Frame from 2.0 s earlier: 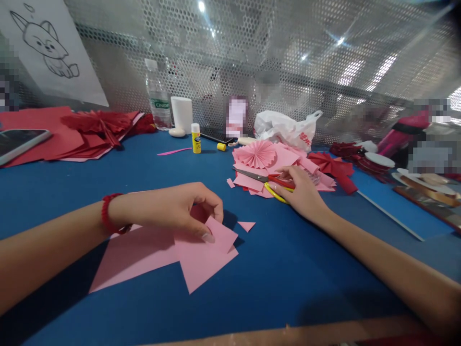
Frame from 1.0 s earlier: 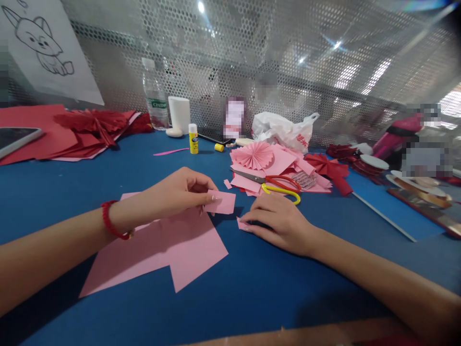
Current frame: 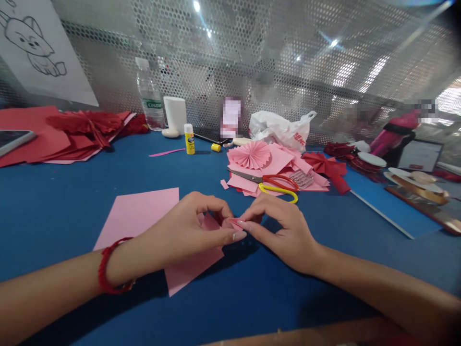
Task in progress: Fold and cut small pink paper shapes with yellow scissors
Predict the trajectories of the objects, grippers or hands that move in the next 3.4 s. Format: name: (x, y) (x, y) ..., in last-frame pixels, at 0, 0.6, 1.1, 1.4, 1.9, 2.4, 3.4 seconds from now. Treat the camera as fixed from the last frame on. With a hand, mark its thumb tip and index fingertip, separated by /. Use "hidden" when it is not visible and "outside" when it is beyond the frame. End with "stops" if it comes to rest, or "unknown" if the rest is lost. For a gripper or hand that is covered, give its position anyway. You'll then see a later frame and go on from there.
small pink paper rectangle: (212, 225) (213, 225) (211, 228) (216, 232) (223, 227) (225, 239) (224, 232)
small folded pink paper piece: (236, 224) (235, 231) (229, 228) (231, 225) (228, 217) (232, 230) (231, 223)
left hand: (245, 234)/(233, 238) (242, 235)/(240, 241) (243, 237)/(236, 234) (245, 235)/(243, 236) (240, 217)/(233, 222) (246, 230)/(225, 237) (242, 223)/(227, 231)
right hand: (241, 224)/(242, 226) (238, 230)/(247, 232) (233, 232)/(242, 236) (234, 228)/(246, 233) (242, 223)/(248, 224) unknown

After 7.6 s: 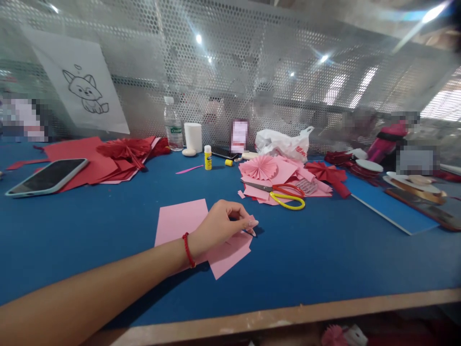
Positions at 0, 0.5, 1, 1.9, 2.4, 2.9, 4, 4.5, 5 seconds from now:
small pink paper rectangle: (247, 230) (247, 233) (247, 229) (243, 208) (241, 204) (240, 203) (237, 211) (240, 213) (237, 214)
left hand: (261, 222)/(251, 229) (265, 227)/(251, 235) (264, 221)/(249, 231) (240, 203)/(237, 221) (242, 201)/(239, 211) (237, 202)/(234, 218) (235, 203)/(231, 220) (239, 209)/(236, 227) (237, 207)/(232, 218)

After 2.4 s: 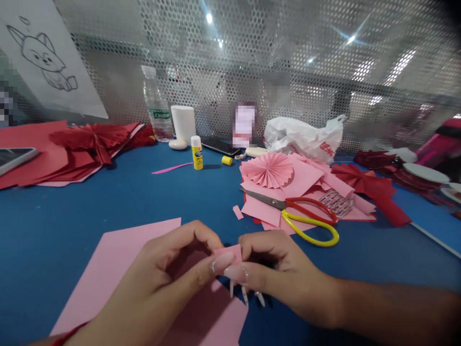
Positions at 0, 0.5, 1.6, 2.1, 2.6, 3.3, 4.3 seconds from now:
small pink paper rectangle: (228, 259) (228, 253) (220, 272) (225, 285) (220, 275) (225, 272) (220, 278)
left hand: (232, 251)/(225, 268) (221, 251)/(215, 282) (217, 255)/(207, 290) (225, 269)/(216, 306) (222, 260)/(210, 281) (222, 267)/(214, 299) (218, 254)/(209, 295)
right hand: (224, 274)/(244, 284) (231, 248)/(241, 266) outside/(237, 334) (229, 281)/(237, 277) (232, 286)/(243, 269) (222, 274)/(238, 267) (221, 291)/(233, 284)

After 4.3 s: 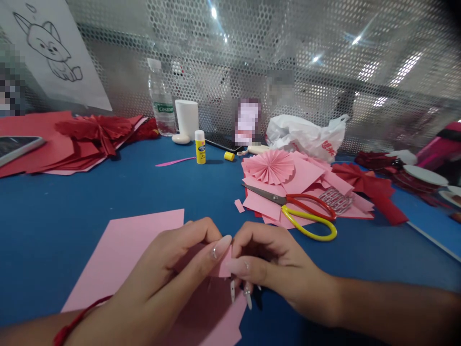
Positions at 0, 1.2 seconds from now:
small pink paper rectangle: (223, 261) (231, 247)
left hand: (222, 239)/(212, 277) (234, 249)/(219, 276)
right hand: (225, 270)/(235, 267) (240, 245)/(254, 248)

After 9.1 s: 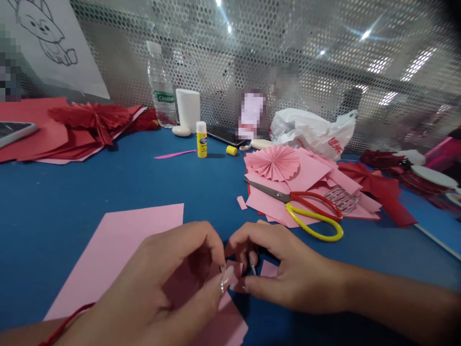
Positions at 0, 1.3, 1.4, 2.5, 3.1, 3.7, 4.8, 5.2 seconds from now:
small folded pink paper piece: (233, 276) (233, 244) (232, 242) (237, 246) (235, 246) (236, 244) stops
left hand: (227, 269)/(219, 285) (239, 253)/(234, 247) (241, 252)/(235, 246) (243, 239)/(244, 256) (244, 247)/(243, 251) (231, 239)/(232, 243) (225, 242)/(195, 251) (234, 238)/(194, 248)
right hand: (238, 289)/(229, 263) (251, 247)/(245, 242) (257, 258)/(243, 240) (230, 262)/(246, 242) (231, 250)/(243, 244) (240, 245)/(243, 249) (246, 250)/(252, 264) (245, 243)/(252, 258)

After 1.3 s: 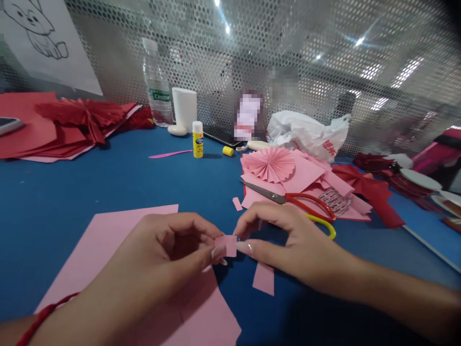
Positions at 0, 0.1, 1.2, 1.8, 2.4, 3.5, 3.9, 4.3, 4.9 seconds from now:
small folded pink paper piece: (227, 246) (227, 244) (231, 248) (229, 248) (230, 246) (231, 246) (232, 244) (232, 234) (224, 258)
left hand: (233, 255)/(228, 249) (235, 254)/(229, 248) (238, 241)/(238, 258) (238, 249)/(238, 253) (226, 241)/(226, 245) (219, 244)/(188, 254) (229, 240)/(188, 250) (224, 226)/(197, 232) (236, 251)/(227, 273)
right hand: (245, 248)/(239, 243) (251, 260)/(237, 242) (224, 264)/(240, 244) (226, 252)/(237, 246) (235, 247)/(238, 251) (240, 252)/(246, 266) (239, 244)/(246, 260) (240, 239)/(250, 249) (235, 262)/(236, 274)

